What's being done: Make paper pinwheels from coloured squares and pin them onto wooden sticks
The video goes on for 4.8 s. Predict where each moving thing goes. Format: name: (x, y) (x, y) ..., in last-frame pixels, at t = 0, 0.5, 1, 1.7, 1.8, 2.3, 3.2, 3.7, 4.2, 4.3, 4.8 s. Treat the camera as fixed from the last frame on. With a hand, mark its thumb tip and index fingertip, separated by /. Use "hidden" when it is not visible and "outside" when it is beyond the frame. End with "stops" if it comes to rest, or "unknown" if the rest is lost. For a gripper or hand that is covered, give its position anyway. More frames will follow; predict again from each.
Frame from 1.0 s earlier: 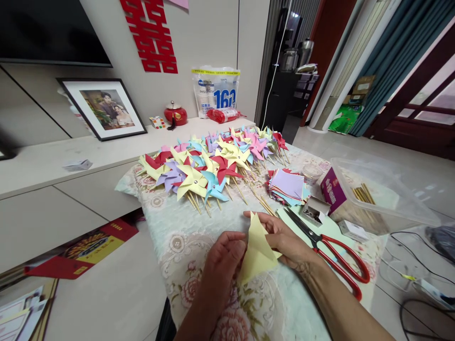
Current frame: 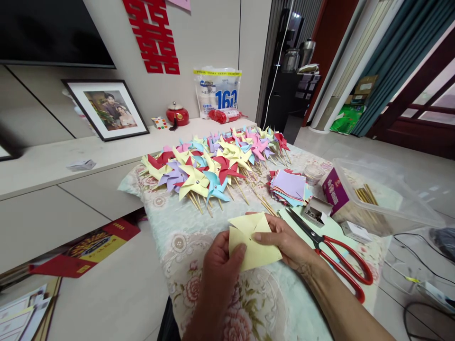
yellow paper square (pinwheel): (253, 241) (256, 236) (255, 231) (249, 227) (249, 228) (259, 240) (253, 219) (248, 226) (240, 226) (241, 227) (245, 229)
left hand: (250, 242)/(244, 233) (260, 235)/(256, 226) (256, 227)/(253, 220) (251, 223)/(251, 212) (251, 223)/(251, 211) (261, 235)/(261, 228) (256, 221)/(252, 205) (251, 226)/(248, 219) (246, 231)/(242, 219) (249, 246)/(239, 220) (249, 228)/(248, 227)
right hand: (254, 239)/(246, 220) (255, 233)/(252, 210) (258, 227)/(252, 211) (261, 226)/(250, 208) (260, 225)/(251, 208) (270, 220)/(259, 202) (262, 215)/(263, 200) (257, 222)/(256, 210) (261, 228)/(256, 218) (260, 231)/(253, 226) (254, 239)/(253, 243)

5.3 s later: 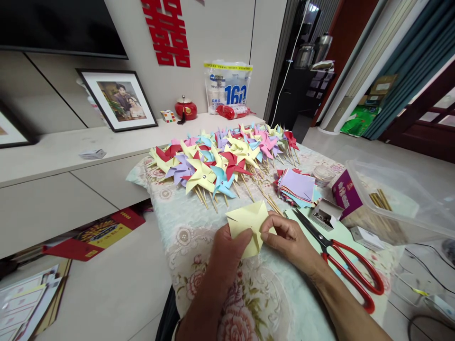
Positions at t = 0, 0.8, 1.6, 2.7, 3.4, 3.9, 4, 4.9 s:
yellow paper square (pinwheel): (250, 225) (252, 227) (253, 224) (263, 243) (264, 249) (267, 227) (266, 228) (254, 227)
left hand: (255, 230)/(255, 226) (255, 235)/(255, 237) (257, 233)/(255, 237) (252, 245)/(253, 244) (259, 248)/(261, 248) (260, 216)/(260, 214) (275, 232)/(268, 216) (258, 227)/(256, 219)
right hand: (261, 233)/(265, 240) (262, 234)/(264, 240) (260, 231)/(263, 238) (268, 237)/(260, 202) (263, 248)/(256, 204) (270, 228)/(273, 193) (270, 226)/(275, 193) (274, 219)/(275, 199)

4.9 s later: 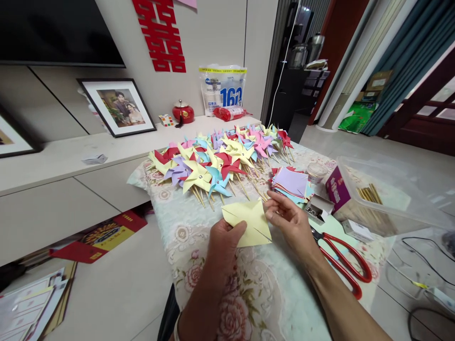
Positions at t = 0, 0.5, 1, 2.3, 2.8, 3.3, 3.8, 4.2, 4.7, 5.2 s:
yellow paper square (pinwheel): (247, 223) (240, 220) (242, 220) (244, 221) (244, 222) (244, 222) (245, 220) (245, 221) (247, 243) (251, 241)
left hand: (250, 222)/(249, 216) (244, 221)/(243, 214) (246, 223)/(246, 217) (251, 224)/(250, 217) (251, 224)/(249, 217) (251, 225)/(250, 220) (250, 226)/(250, 221) (250, 228)/(251, 224) (238, 247)/(242, 247) (243, 246)/(245, 245)
right hand: (265, 214)/(266, 195) (256, 227)/(249, 227) (253, 235)/(252, 239) (254, 224)/(258, 233) (255, 223)/(258, 233) (256, 225)/(258, 233) (254, 225)/(257, 234) (254, 224)/(257, 231) (258, 227)/(249, 201) (251, 244)/(245, 205)

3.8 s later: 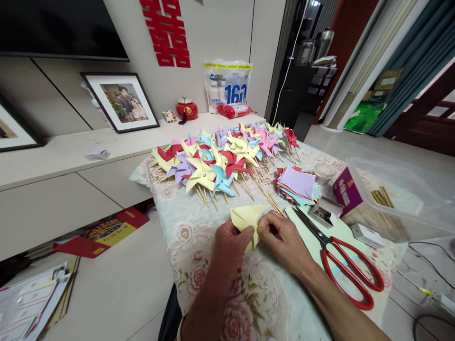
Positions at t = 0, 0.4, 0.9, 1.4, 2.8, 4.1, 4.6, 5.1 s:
yellow paper square (pinwheel): (250, 222) (250, 223) (253, 245) (256, 244) (261, 226) (248, 227) stops
left hand: (256, 228)/(256, 223) (256, 230)/(257, 226) (244, 249)/(247, 250) (249, 248)/(250, 248) (263, 228)/(259, 221) (250, 229)/(250, 221) (253, 230)/(254, 222) (253, 231)/(255, 225)
right hand: (260, 227)/(264, 237) (260, 226)/(263, 234) (266, 230)/(255, 202) (258, 247)/(251, 206) (263, 229)/(263, 196) (256, 239)/(255, 243) (258, 232)/(260, 239) (259, 231)/(261, 236)

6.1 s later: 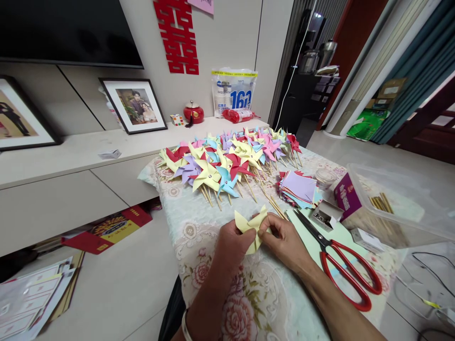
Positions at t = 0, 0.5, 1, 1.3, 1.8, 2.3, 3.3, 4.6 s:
yellow paper square (pinwheel): (253, 226) (248, 242) (254, 254) (256, 251) (257, 245) (265, 224) (249, 225) (253, 226)
left hand: (257, 232)/(257, 229) (244, 245)/(249, 245) (249, 252)/(250, 250) (249, 250)/(252, 249) (253, 247)/(252, 245) (267, 223)/(267, 223) (252, 223)/(252, 216) (258, 231)/(259, 224)
right hand: (260, 232)/(263, 237) (272, 221)/(264, 202) (256, 246)/(250, 213) (257, 248)/(250, 212) (260, 245)/(253, 208) (268, 225)/(271, 196) (268, 228)/(260, 222) (260, 233)/(264, 239)

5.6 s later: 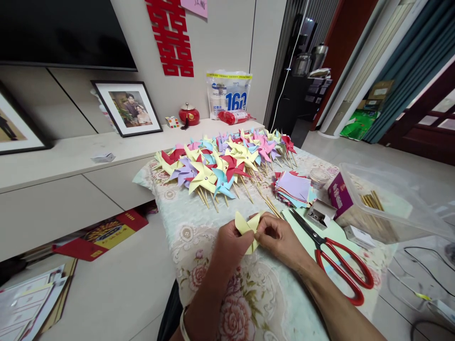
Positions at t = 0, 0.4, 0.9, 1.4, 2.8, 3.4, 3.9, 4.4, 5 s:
yellow paper square (pinwheel): (250, 227) (247, 222) (243, 219) (247, 221) (258, 209) stops
small metal pin: hidden hidden hidden hidden hidden (286, 225) (278, 222) (276, 216) (274, 212)
left hand: (256, 234)/(256, 230) (251, 223)/(251, 218) (248, 221)/(247, 216) (251, 224)/(251, 219) (262, 209)/(261, 209) (262, 208)/(261, 207) (261, 210)/(260, 205) (262, 211)/(260, 206) (263, 212)/(261, 210)
right hand: (256, 234)/(261, 239) (269, 214)/(268, 214) (299, 201)/(296, 197) (323, 213)/(316, 220) (322, 212)/(322, 217) (284, 225)/(291, 226) (276, 225)/(281, 227) (276, 214)/(278, 222) (277, 210)/(275, 216)

